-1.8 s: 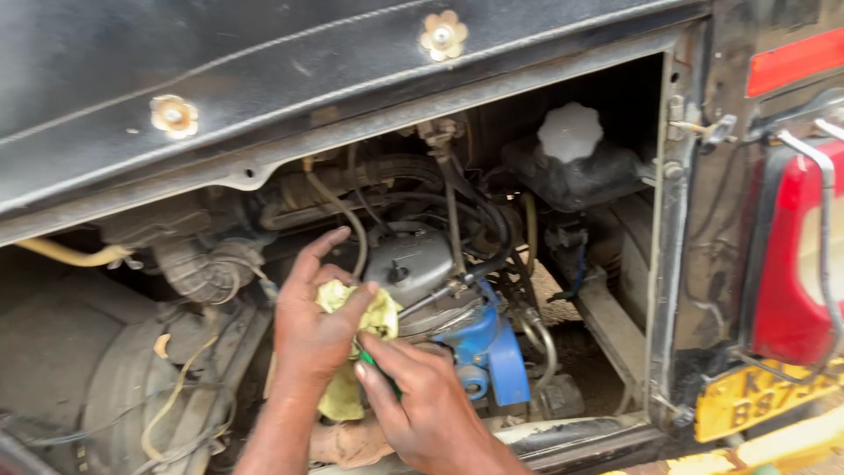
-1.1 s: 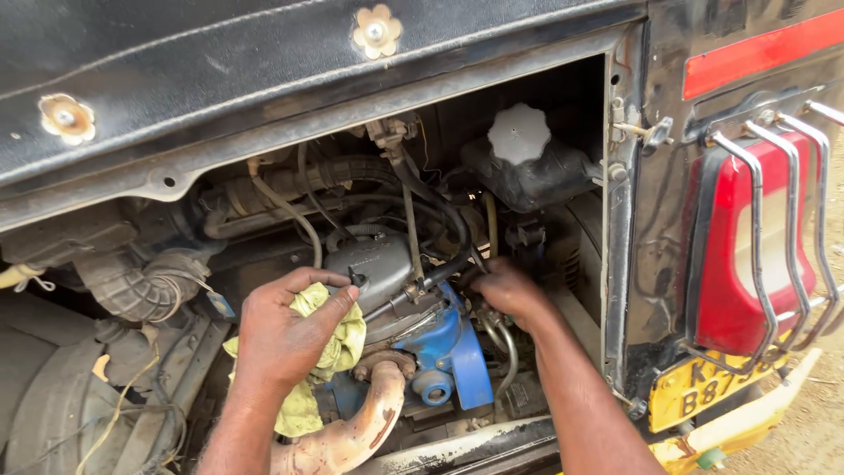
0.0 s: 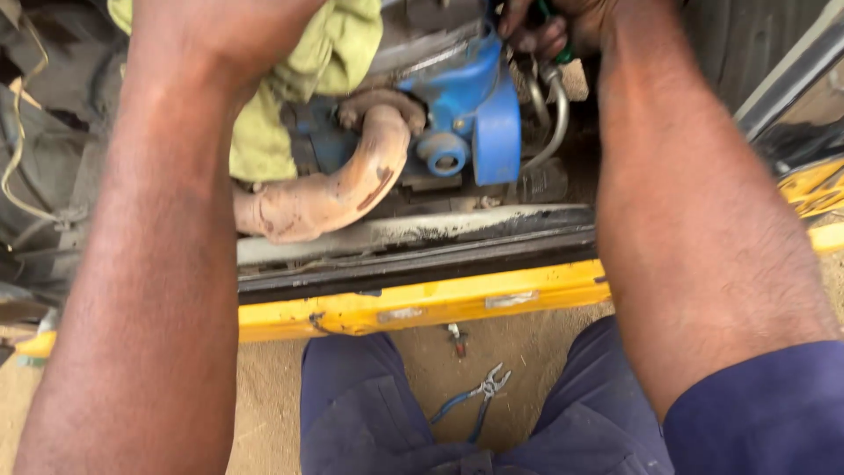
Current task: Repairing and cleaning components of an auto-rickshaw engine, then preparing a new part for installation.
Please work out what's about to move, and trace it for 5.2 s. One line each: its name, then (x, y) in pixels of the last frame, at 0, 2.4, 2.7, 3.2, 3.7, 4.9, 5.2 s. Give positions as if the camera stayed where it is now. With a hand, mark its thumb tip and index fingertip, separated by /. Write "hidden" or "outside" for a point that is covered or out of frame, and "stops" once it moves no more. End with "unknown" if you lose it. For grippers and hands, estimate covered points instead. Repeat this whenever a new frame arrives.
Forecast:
yellow-green cloth rag: hidden hidden (129, 10) (154, 16) (124, 48) (127, 45) (127, 40)
green-handled screwdriver: (554, 33) (501, 352) (501, 352) hidden hidden hidden hidden
metal valve with orange tip: (456, 340) hidden (491, 323) (482, 49) (473, 36) (447, 105) (438, 114)
right hand: (505, 34)/(514, 24) (465, 417)/(449, 396) (521, 363)/(515, 327) (528, 45)/outside outside (439, 169)/(457, 136) (449, 180)/(462, 150)

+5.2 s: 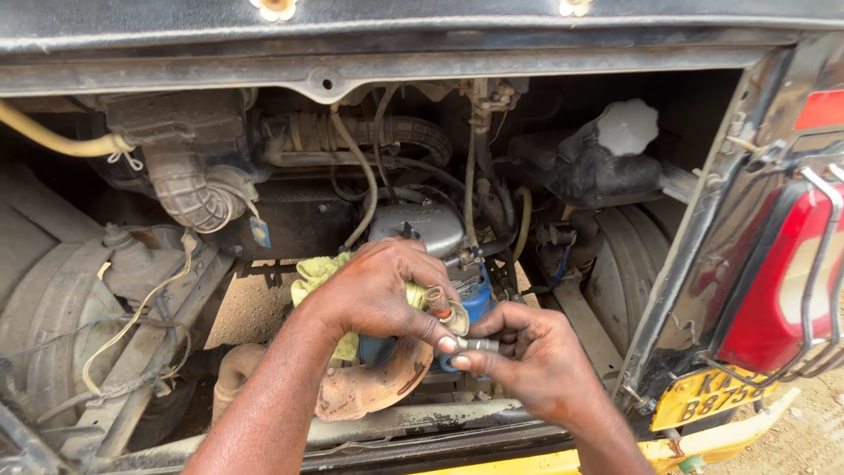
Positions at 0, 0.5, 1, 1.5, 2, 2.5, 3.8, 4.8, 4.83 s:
yellow-green cloth rag: (327, 284) (322, 287) (321, 284) (321, 284) (322, 279) (322, 283) (321, 286) (351, 310) (348, 314)
metal valve with orange tip: (452, 325) (453, 308) (445, 302) (447, 300) (448, 300) (455, 288) (450, 285) (443, 279) (445, 277)
left hand: (446, 358)/(455, 309) (448, 340)/(464, 295) (443, 331)/(460, 296) (442, 323)/(459, 291) (439, 324)/(451, 285) (460, 327)/(473, 276) (461, 309)/(457, 277) (446, 298)/(454, 280) (446, 299)/(455, 277)
right hand: (461, 360)/(467, 344) (495, 328)/(484, 311) (489, 297)/(478, 290) (472, 317)/(476, 286) (444, 326)/(451, 293) (489, 295)/(484, 268) (480, 298)/(480, 276) stops

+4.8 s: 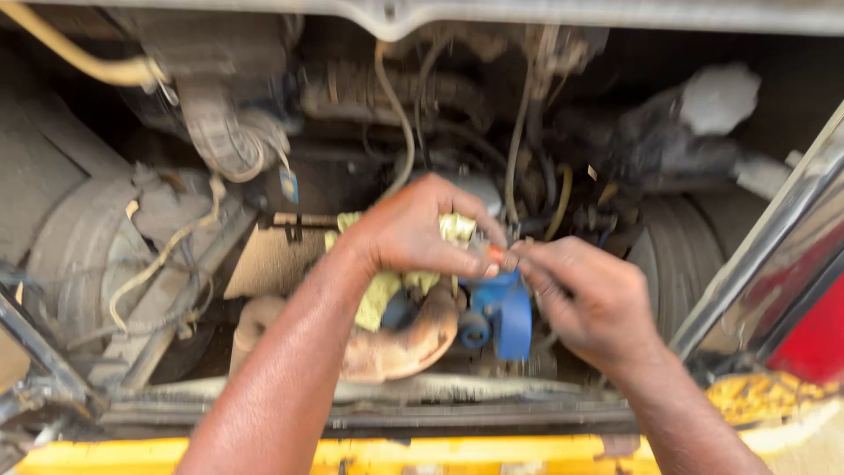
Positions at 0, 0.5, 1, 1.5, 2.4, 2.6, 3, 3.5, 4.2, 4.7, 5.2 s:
yellow-green cloth rag: (378, 280) (395, 257) (349, 251) (355, 248) (353, 250) (352, 250) (352, 251) (349, 249) (355, 246) (351, 246) (354, 258)
green-handled screwdriver: hidden hidden hidden hidden (533, 261) (530, 256) (562, 248) (586, 247) (572, 283) (559, 292) (542, 287)
metal valve with orange tip: (485, 251) (495, 205) (464, 234) (481, 251) (479, 253) (478, 252) (479, 253) (481, 256) (484, 260) (487, 256) (489, 242)
left hand: (485, 274)/(494, 252) (475, 234)/(473, 205) (469, 256)/(463, 237) (511, 280)/(487, 259) (483, 283)/(474, 268) (484, 284)/(474, 269) (478, 282)/(471, 272) (478, 279)/(470, 269) (487, 277)/(482, 256) (512, 280)/(483, 263) (504, 254)/(480, 249)
right hand: (520, 275)/(520, 253) outside outside unknown

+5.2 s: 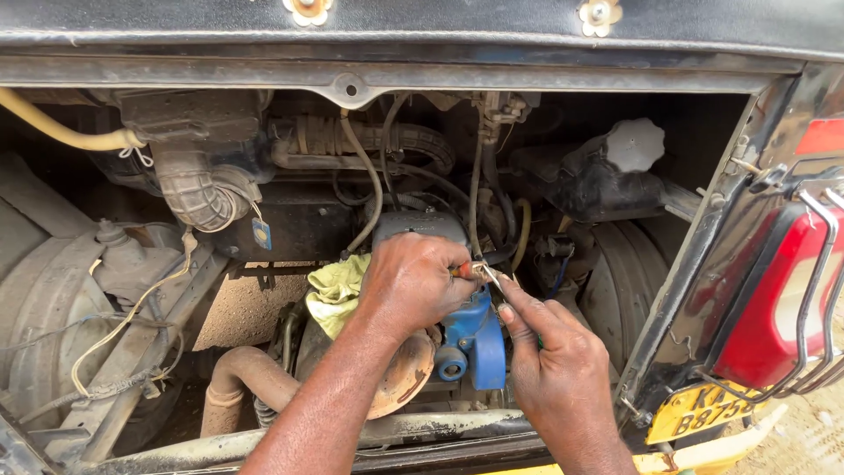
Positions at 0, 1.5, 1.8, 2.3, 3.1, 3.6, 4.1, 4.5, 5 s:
yellow-green cloth rag: (338, 293) (335, 291) (338, 286) (340, 286) (338, 289) (336, 288) (340, 290) (339, 287) (352, 277)
green-handled screwdriver: (517, 310) (519, 319) (546, 310) (528, 295) (550, 318) (527, 308) (541, 328) (548, 328) (514, 323)
metal valve with orange tip: (466, 270) (467, 283) (470, 287) (473, 293) (476, 284) (466, 292) (480, 287) (478, 291) (480, 302)
left hand: (480, 281)/(457, 277) (481, 290)/(464, 288) (481, 292)/(461, 290) (476, 299)/(459, 294) (473, 293)/(474, 284) (463, 298)/(462, 302) (480, 290)/(484, 281) (481, 297)/(470, 293) (473, 294)/(466, 301)
right hand: (505, 315)/(499, 277) (509, 319)/(503, 283) (525, 309)/(525, 280) (498, 293)/(491, 292) (539, 328)/(532, 289) (517, 320)/(504, 291) (526, 321)/(527, 291) (532, 323)/(527, 294) (509, 331)/(508, 302)

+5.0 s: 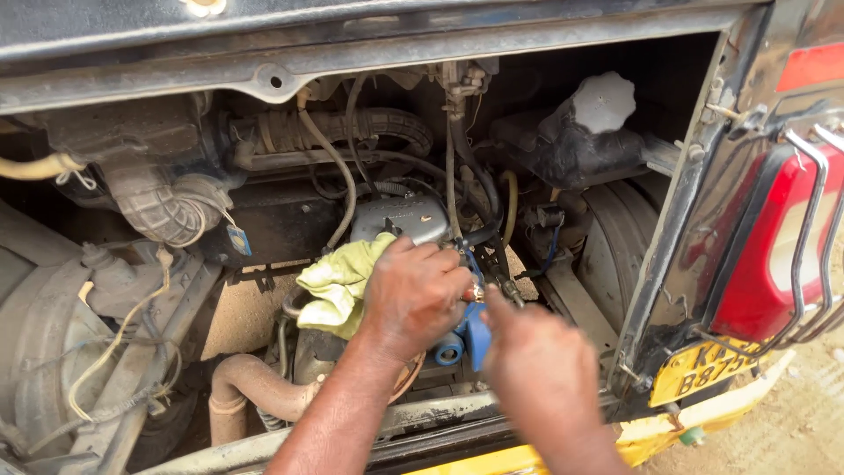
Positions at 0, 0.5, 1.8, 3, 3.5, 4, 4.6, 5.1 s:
yellow-green cloth rag: (340, 281) (390, 344) outside stops
green-handled screwdriver: (508, 310) (589, 404) (567, 463) (580, 454) (564, 459) (553, 451) (552, 448) (551, 442)
metal valve with orange tip: (471, 292) (505, 386) (506, 413) (509, 430) (500, 421) (494, 412) (499, 421) (491, 417)
left hand: (464, 284)/(456, 293) (534, 384)/(509, 374) (540, 422)/(512, 420) (520, 419)/(517, 423) (519, 408)/(509, 421) (522, 401)/(501, 420) (519, 409)/(511, 424) (526, 441)/(528, 369)
right hand: (502, 319)/(500, 289) (563, 395)/(564, 370) (553, 472)/(542, 425) (571, 467)/(552, 439) (547, 468)/(536, 434) (542, 463)/(531, 424) (549, 455)/(529, 439) (511, 450)/(507, 407)

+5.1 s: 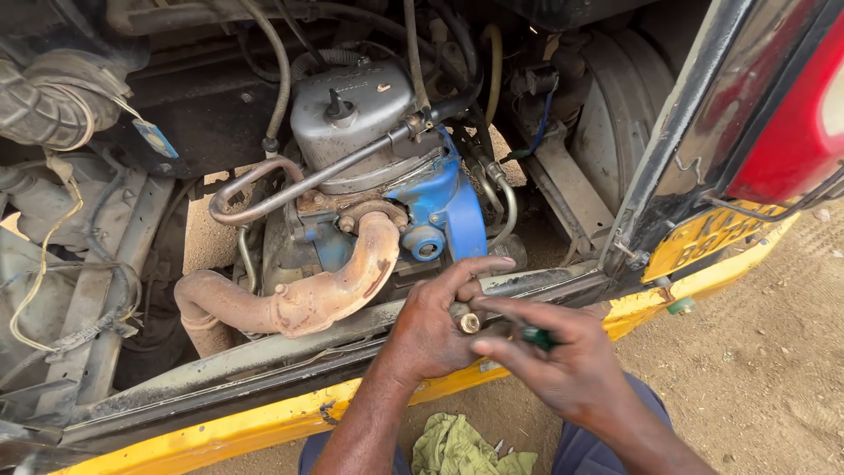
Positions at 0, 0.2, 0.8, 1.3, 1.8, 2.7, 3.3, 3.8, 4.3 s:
green-handled screwdriver: (531, 335) (528, 321) (560, 295) (555, 303) (549, 310) (533, 333) (538, 338) (523, 338) (525, 350)
metal valve with orange tip: (466, 318) (465, 316) (484, 295) (475, 296) (474, 293) (469, 298) (469, 299) (468, 300) (461, 305)
left hand: (504, 337)/(505, 265) (498, 339)/(507, 267) (499, 309)/(500, 278) (490, 296)/(498, 271) (486, 295)/(497, 276) (480, 302)/(489, 283) (482, 304)/(489, 286) (484, 304)/(485, 282) (471, 317)/(482, 295)
right hand: (489, 347)/(485, 306) (482, 329)/(480, 300) (525, 292)/(513, 286) (513, 306)/(500, 285) (512, 316)/(501, 285) (511, 342)/(502, 289) (510, 339)/(501, 290) (506, 340)/(493, 302) (500, 355)/(493, 306)

